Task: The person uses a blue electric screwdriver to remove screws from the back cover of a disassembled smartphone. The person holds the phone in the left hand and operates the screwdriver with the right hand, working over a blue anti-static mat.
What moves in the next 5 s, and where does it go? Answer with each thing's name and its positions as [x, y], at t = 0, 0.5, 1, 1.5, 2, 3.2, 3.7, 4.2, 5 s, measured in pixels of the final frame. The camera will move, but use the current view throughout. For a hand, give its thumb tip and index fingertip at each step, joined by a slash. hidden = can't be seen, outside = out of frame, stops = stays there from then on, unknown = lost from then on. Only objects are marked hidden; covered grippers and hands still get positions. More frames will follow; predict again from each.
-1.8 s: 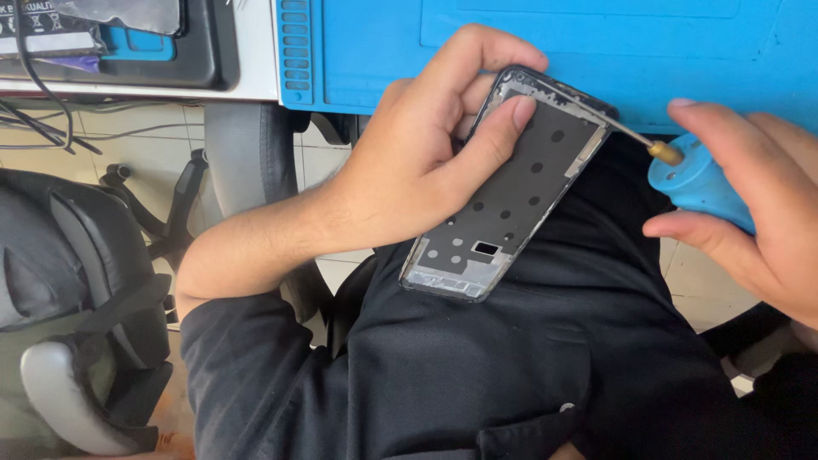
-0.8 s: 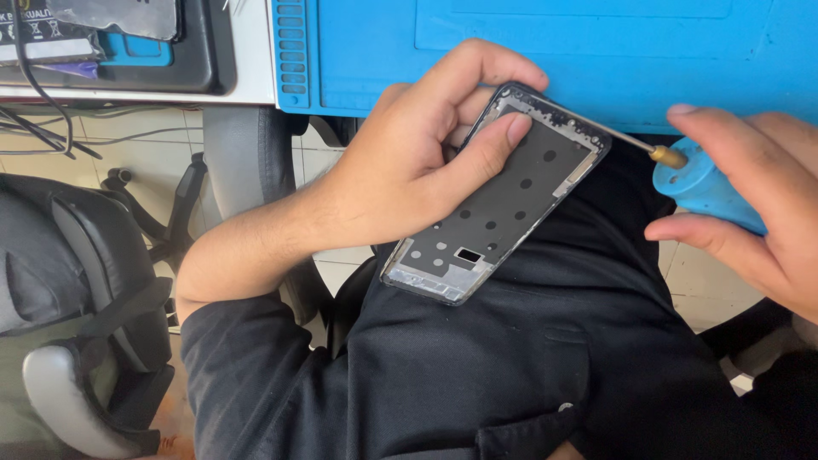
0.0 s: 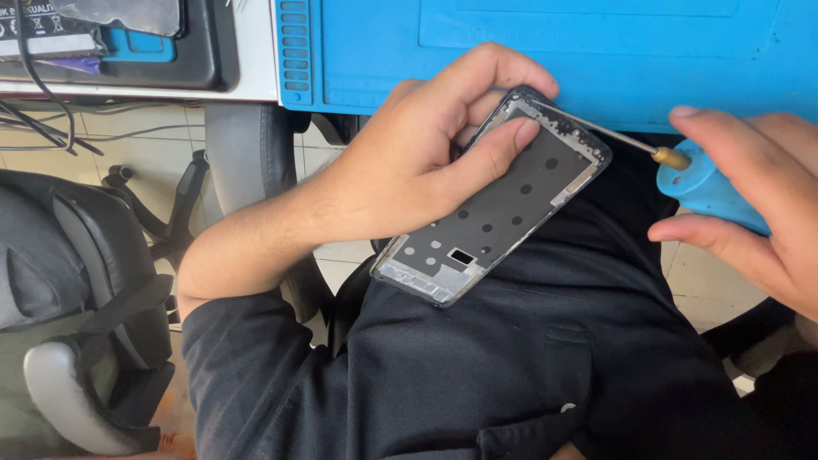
black smartphone frame: [491, 201] [478, 200] [508, 195] [511, 198] [512, 198] [511, 199] [514, 204] stops
blue electric screwdriver: [721, 190] [717, 191] [695, 199] [693, 200] [700, 198] [716, 222] [707, 225] [720, 235] [707, 231]
left hand: [527, 134]/[545, 91] [521, 133]/[534, 102] [518, 121]/[534, 81] [516, 132]/[530, 92] [524, 130]/[537, 84] [523, 132]/[527, 94] [530, 141]/[527, 91] [525, 145]/[538, 107] [528, 140]/[537, 103]
right hand: [657, 230]/[675, 114] [654, 230]/[678, 115] [636, 240]/[672, 123] [632, 241]/[655, 124] [637, 238]/[669, 121] [681, 246]/[661, 166] [687, 237]/[641, 166] [715, 288]/[674, 190] [689, 266]/[646, 175]

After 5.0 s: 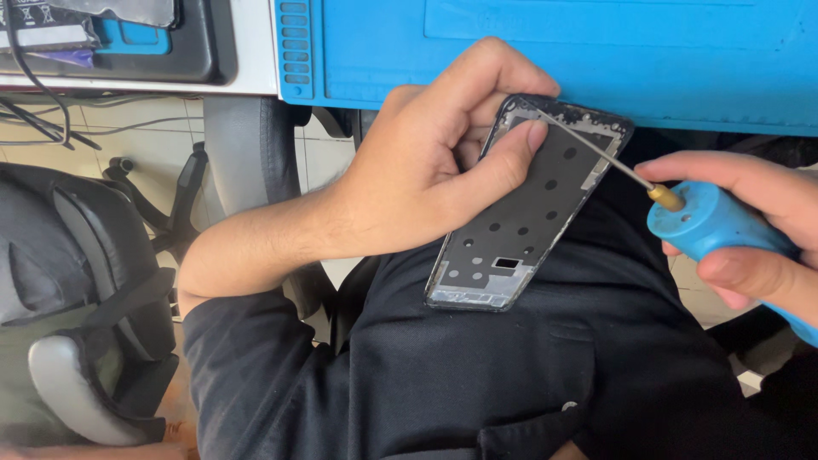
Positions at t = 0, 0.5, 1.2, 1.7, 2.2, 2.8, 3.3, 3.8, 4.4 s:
black smartphone frame: [527, 204] [527, 204] [555, 212] [592, 204] [602, 199] [592, 207] [592, 204] [548, 72] [568, 32]
blue electric screwdriver: [721, 230] [713, 227] [759, 167] [775, 172] [772, 201] [743, 205] [781, 196] outside [734, 245]
left hand: [537, 136]/[547, 98] [537, 138]/[547, 96] [543, 141]/[579, 116] [579, 98]/[570, 94] [600, 90]/[623, 77] [605, 113]/[584, 105] [577, 95]/[591, 67] [584, 16]/outside [599, 188]/[656, 165]
right hand: [701, 266]/[657, 171] [685, 263]/[641, 168] [700, 214]/[750, 97] [686, 198]/[781, 65] [689, 218]/[778, 104] [678, 213]/[770, 111] [718, 190]/[801, 90] outside [679, 265]/[673, 162]

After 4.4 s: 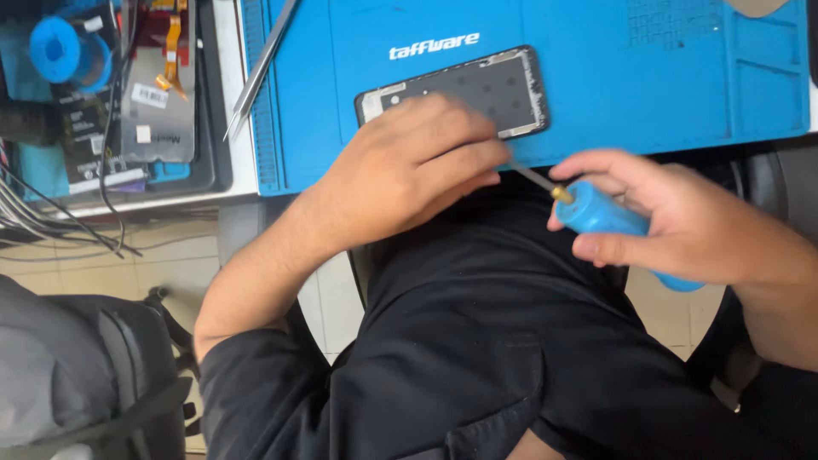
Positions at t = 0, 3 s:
blue electric screwdriver: [613, 227] [639, 221]
left hand: [482, 180]/[497, 153] [448, 122]/[435, 93]
right hand: [584, 250]/[556, 183] [619, 246]/[591, 171]

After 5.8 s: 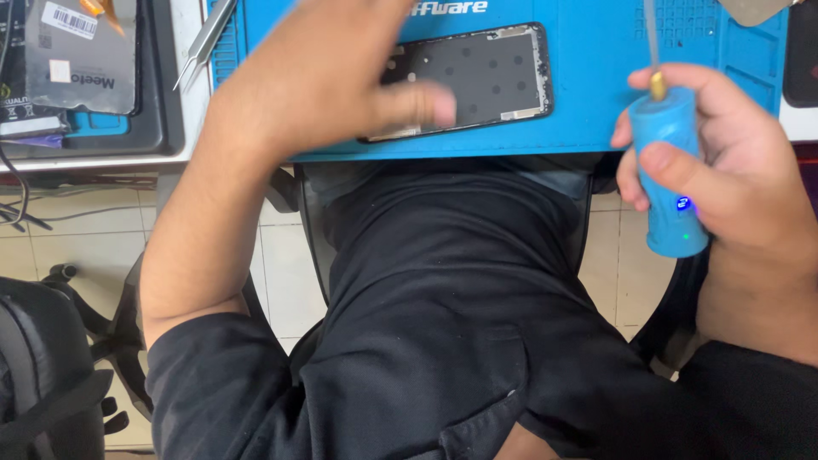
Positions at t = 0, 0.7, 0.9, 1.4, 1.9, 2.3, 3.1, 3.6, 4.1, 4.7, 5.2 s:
black smartphone frame: [450, 82] [572, 29] [436, 82] [283, 129] [293, 110] [285, 141] [342, 188] [335, 168] [348, 176] [323, 143] [299, 101]
blue electric screwdriver: [668, 160] [701, 111] [613, 146] [551, 209] [542, 237] [542, 245] [546, 241] stops
right hand: [649, 154]/[642, 91] [661, 89]/[689, 46] [594, 136]/[616, 75] [569, 210]/[522, 162] [559, 231]/[499, 199] [551, 232]/[491, 203] [558, 225]/[499, 195] [561, 221]/[502, 190] [562, 214]/[501, 188] [562, 218]/[502, 186] [558, 223]/[501, 189]

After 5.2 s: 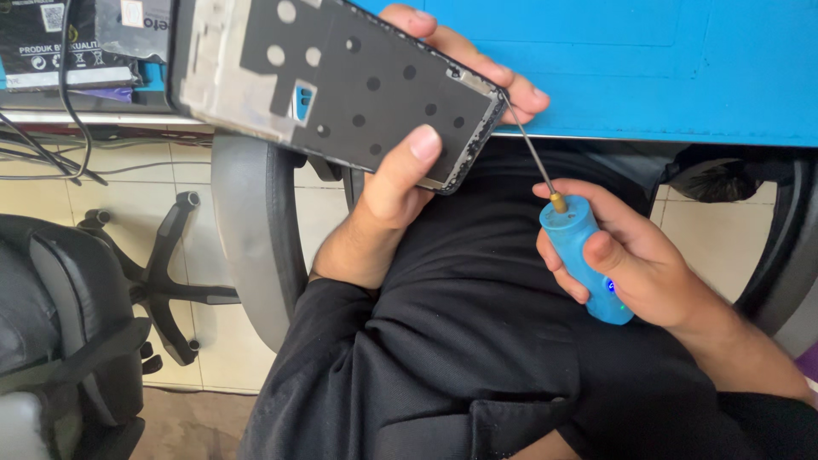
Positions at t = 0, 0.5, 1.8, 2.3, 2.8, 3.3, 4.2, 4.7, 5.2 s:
black smartphone frame: [335, 83] [343, 72] [347, 69] [341, 72] [335, 67] [335, 49] [355, 70] [374, 72] [383, 76]
left hand: [436, 129]/[431, 16] [396, 116]/[443, 12] [369, 99]/[441, 20] [376, 105]/[440, 13] [374, 105]/[433, 10] [370, 98]/[427, 15] [396, 102]/[453, 43] [401, 105]/[470, 58] [406, 110]/[477, 67]

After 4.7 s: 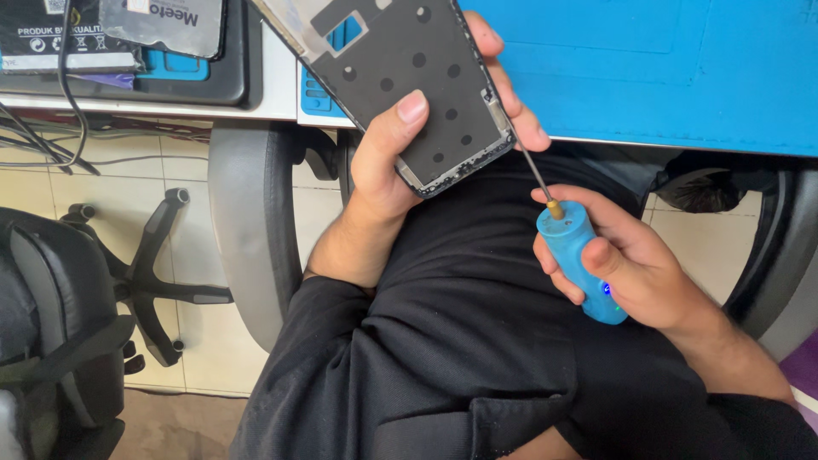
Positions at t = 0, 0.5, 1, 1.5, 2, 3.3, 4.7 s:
black smartphone frame: [390, 64] [400, 69] [400, 70] [407, 69] [409, 69] [395, 75] [394, 87]
left hand: [417, 99]/[485, 55] [424, 103]/[493, 64] [421, 101]/[491, 69] [426, 100]/[496, 69] [424, 93]/[500, 69] [438, 114]/[493, 67] [444, 123]/[496, 78]

